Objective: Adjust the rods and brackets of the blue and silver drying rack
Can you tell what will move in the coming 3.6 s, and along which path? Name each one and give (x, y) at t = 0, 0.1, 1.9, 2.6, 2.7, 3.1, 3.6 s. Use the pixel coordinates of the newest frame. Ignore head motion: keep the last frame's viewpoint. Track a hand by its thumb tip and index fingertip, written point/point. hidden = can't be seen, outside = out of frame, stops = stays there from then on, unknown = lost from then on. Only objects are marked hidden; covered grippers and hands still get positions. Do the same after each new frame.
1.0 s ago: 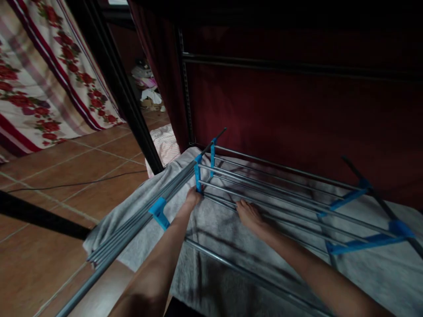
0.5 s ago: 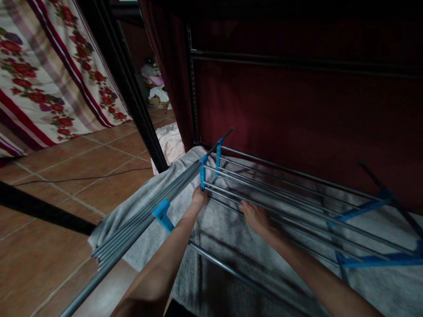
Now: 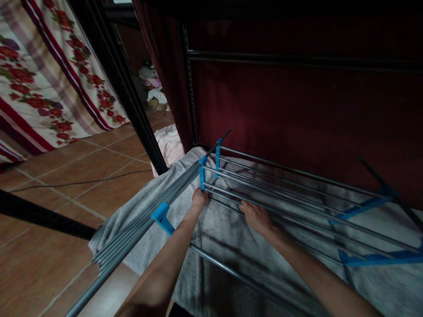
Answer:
blue and silver drying rack: (270, 214) (269, 214) (267, 212) (262, 207) (263, 204) stops
left hand: (209, 191)/(209, 192) (208, 191)/(209, 192) (208, 198)/(205, 195) (247, 207)/(251, 200) (247, 206)/(250, 200) (246, 205)/(246, 201) (245, 205)/(245, 200)
right hand: (242, 207)/(241, 208) (242, 207)/(241, 208) (264, 233)/(257, 231) (360, 262)/(371, 252) unknown

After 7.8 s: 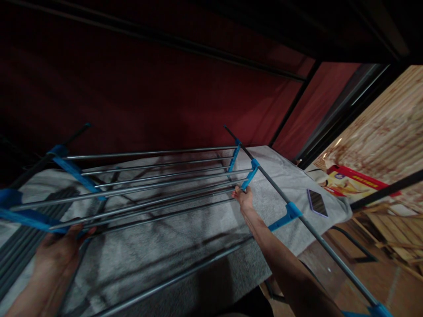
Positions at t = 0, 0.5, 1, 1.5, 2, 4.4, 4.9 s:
blue and silver drying rack: (175, 201) (169, 206) (169, 210) (165, 206) (168, 202) (177, 205) (177, 204)
right hand: (235, 185)/(241, 188) (235, 186)/(240, 189) (240, 193)/(242, 191) (205, 211)/(198, 200) (153, 206)/(149, 206) (202, 211)/(195, 205) (207, 213)/(202, 207)

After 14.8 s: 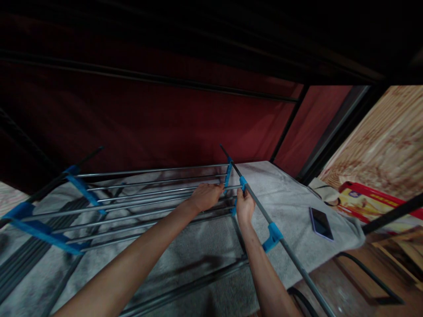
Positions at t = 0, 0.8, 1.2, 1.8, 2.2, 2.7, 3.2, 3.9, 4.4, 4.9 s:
blue and silver drying rack: (175, 217) (164, 222) (161, 229) (152, 233) (154, 232) (153, 230) (154, 232) (161, 225) stops
left hand: (223, 192)/(222, 192) (220, 198)/(219, 189) (203, 200)/(205, 195) (68, 171)/(74, 171) (37, 196)/(51, 211) (45, 198)/(45, 217) (42, 186)/(34, 198) (62, 248)/(50, 241) (65, 234)/(65, 231) (62, 231)/(63, 231)
right hand: (240, 189)/(239, 186) (239, 192)/(238, 192) (239, 195)/(240, 198) (226, 216)/(232, 202) (168, 206)/(165, 196) (162, 206)/(163, 206) (156, 228)/(145, 221) (158, 221)/(154, 220) stops

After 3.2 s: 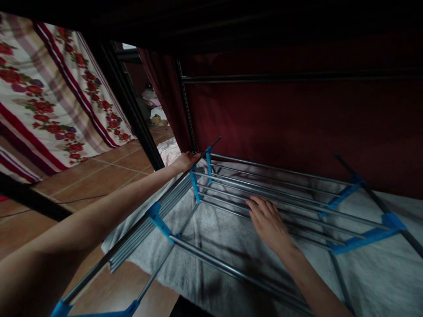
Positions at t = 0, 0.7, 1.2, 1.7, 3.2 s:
left hand: (202, 152)/(198, 158) (198, 192)/(195, 185) (200, 184)/(200, 182) (200, 182)/(200, 182) unknown
right hand: (255, 212)/(247, 200) (253, 206)/(249, 203) (253, 205)/(249, 201) (252, 204)/(248, 203) (250, 201)/(249, 203)

